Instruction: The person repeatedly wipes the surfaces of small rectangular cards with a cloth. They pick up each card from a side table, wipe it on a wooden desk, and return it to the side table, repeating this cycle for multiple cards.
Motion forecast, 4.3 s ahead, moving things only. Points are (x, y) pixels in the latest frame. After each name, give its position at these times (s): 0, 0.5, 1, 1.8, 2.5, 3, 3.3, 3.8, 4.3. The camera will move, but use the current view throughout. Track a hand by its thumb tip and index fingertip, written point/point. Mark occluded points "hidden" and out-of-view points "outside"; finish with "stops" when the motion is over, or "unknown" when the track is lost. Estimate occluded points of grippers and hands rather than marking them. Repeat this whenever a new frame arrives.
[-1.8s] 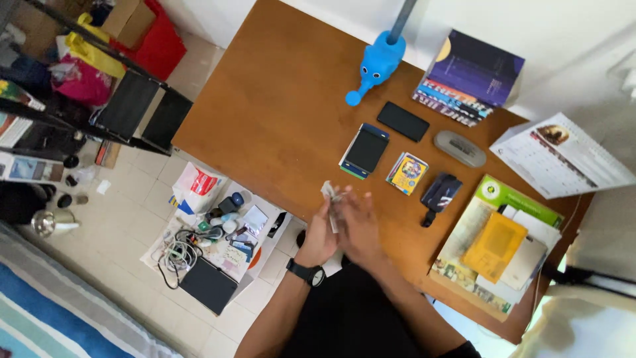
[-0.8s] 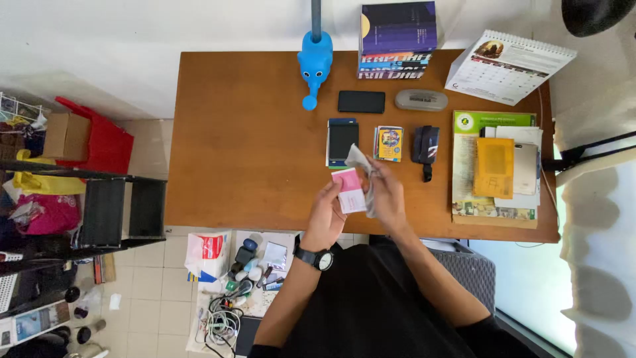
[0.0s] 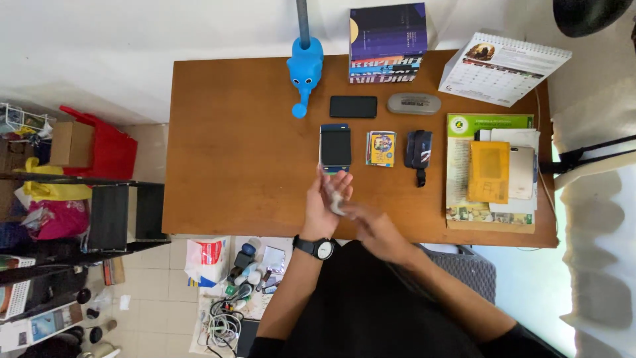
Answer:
grey wiping cloth: (335, 199) (352, 158) (330, 227) (332, 212) (333, 202) stops
pink and white card: (333, 193) (331, 187) (311, 192) (352, 187) (384, 148) stops
left hand: (321, 174)/(330, 176) (324, 185)/(327, 183) (306, 190)/(308, 187) (346, 183)/(344, 181) (382, 164)/(375, 149) (334, 228)/(330, 217) (308, 304)/(306, 298) (281, 321)/(281, 318) (270, 314)/(273, 312)
right hand: (357, 218)/(342, 206) (360, 179)/(343, 165) (314, 205)/(316, 198) (358, 199)/(360, 197) (389, 162)/(398, 160) (356, 212)/(353, 211) (326, 276)/(324, 276) (289, 306)/(290, 299) (285, 297)/(285, 292)

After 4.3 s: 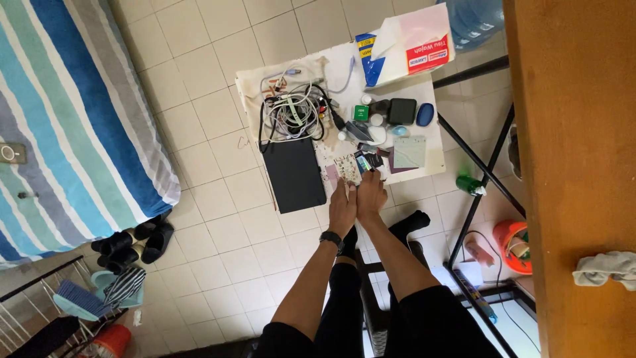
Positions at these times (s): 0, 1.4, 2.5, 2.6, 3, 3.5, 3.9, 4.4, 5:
grey wiping cloth: (606, 270) (606, 270) outside outside outside outside outside outside outside
cream patterned card: (347, 169) (482, 257) outside hidden hidden hidden hidden outside outside
left hand: (352, 183)/(341, 176) (496, 249)/(495, 236) outside outside outside outside outside outside outside
right hand: (359, 181)/(364, 178) (586, 283)/(606, 278) outside outside outside outside outside outside outside

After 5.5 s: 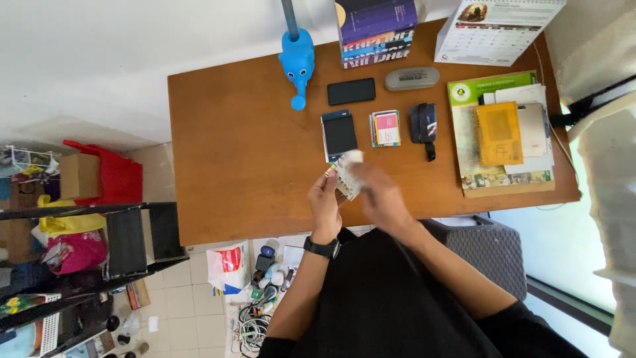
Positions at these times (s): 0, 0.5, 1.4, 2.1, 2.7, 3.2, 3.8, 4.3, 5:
grey wiping cloth: (351, 163) (353, 198) (347, 193) stops
cream patterned card: (346, 179) (323, 185) (388, 129) stops
left hand: (332, 171)/(336, 170) (313, 179)/(316, 177) (383, 136)/(376, 129) (369, 154)/(366, 147) (325, 319)/(323, 314) (303, 311)/(305, 309) (296, 310)/(301, 306) (292, 316)/(297, 311) (298, 319)/(296, 316)
right hand: (364, 187)/(353, 173) (343, 192)/(346, 187) (397, 138)/(400, 136) (390, 162)/(386, 156) (338, 288)/(338, 286) (313, 300)/(312, 294) (312, 297)/(310, 288) (309, 301)/(305, 294) (306, 302)/(306, 298)

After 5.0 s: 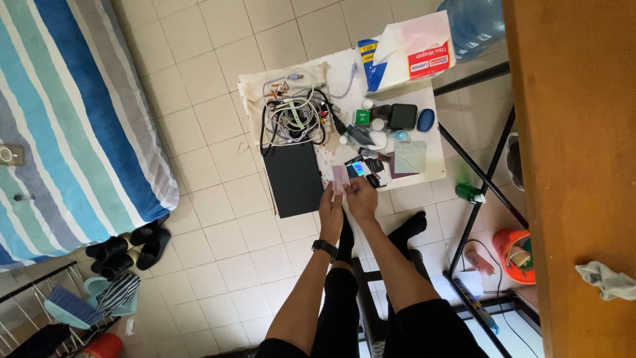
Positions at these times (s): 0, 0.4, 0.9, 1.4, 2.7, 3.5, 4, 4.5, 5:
grey wiping cloth: (606, 280) (606, 280) (606, 280) outside outside outside outside outside outside
pale pink card: (340, 179) (367, 188) (519, 275) hidden outside outside outside outside outside
left hand: (337, 190)/(330, 180) (354, 195)/(352, 186) (520, 262)/(521, 243) (609, 289)/(591, 271) outside outside outside outside outside
right hand: (344, 185)/(349, 183) (375, 196)/(375, 193) (589, 299)/(599, 291) outside outside outside outside outside outside

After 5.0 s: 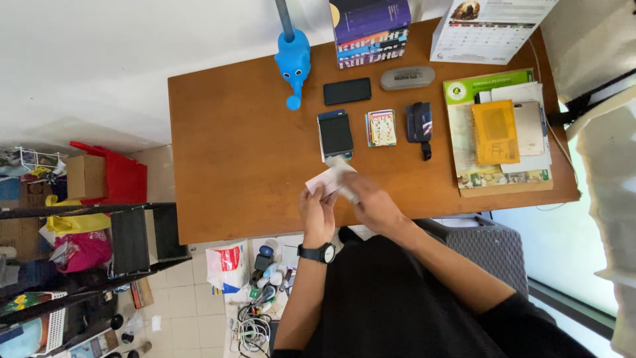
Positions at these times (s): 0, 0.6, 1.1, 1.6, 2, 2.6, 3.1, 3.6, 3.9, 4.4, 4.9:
grey wiping cloth: (343, 176) (327, 188) (349, 190) stops
pale pink card: (324, 182) (318, 193) (320, 201) (381, 158) (385, 129) stops
left hand: (322, 180)/(317, 182) (328, 191)/(322, 188) (320, 199)/(316, 198) (373, 162)/(369, 160) (386, 139)/(376, 126) (354, 189)/(349, 179) (324, 318)/(321, 314) (313, 313)/(308, 312) (322, 308)/(315, 307) (320, 309)/(317, 307) (316, 313)/(318, 310)
right hand: (352, 196)/(341, 182) (333, 207)/(323, 194) (349, 187)/(357, 184) (388, 162)/(389, 162) (394, 138)/(397, 138) (376, 185)/(373, 183) (332, 295)/(332, 292) (309, 302)/(308, 298) (308, 306)/(308, 300) (309, 310)/(307, 306) (308, 312)/(304, 306)

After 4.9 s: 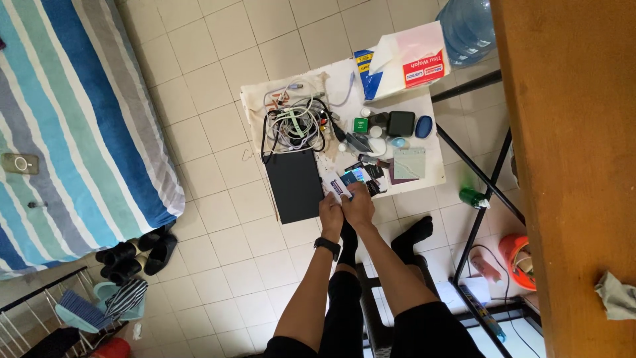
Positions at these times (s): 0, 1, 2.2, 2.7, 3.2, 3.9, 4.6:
grey wiping cloth: (616, 296) (616, 296) outside outside outside outside outside
white card with dark logo: (337, 187) (524, 298) outside hidden hidden outside outside
left hand: (330, 195)/(329, 194) (524, 274)/(524, 253) outside outside outside outside outside
right hand: (343, 195)/(348, 188) (610, 308)/outside outside outside outside outside outside

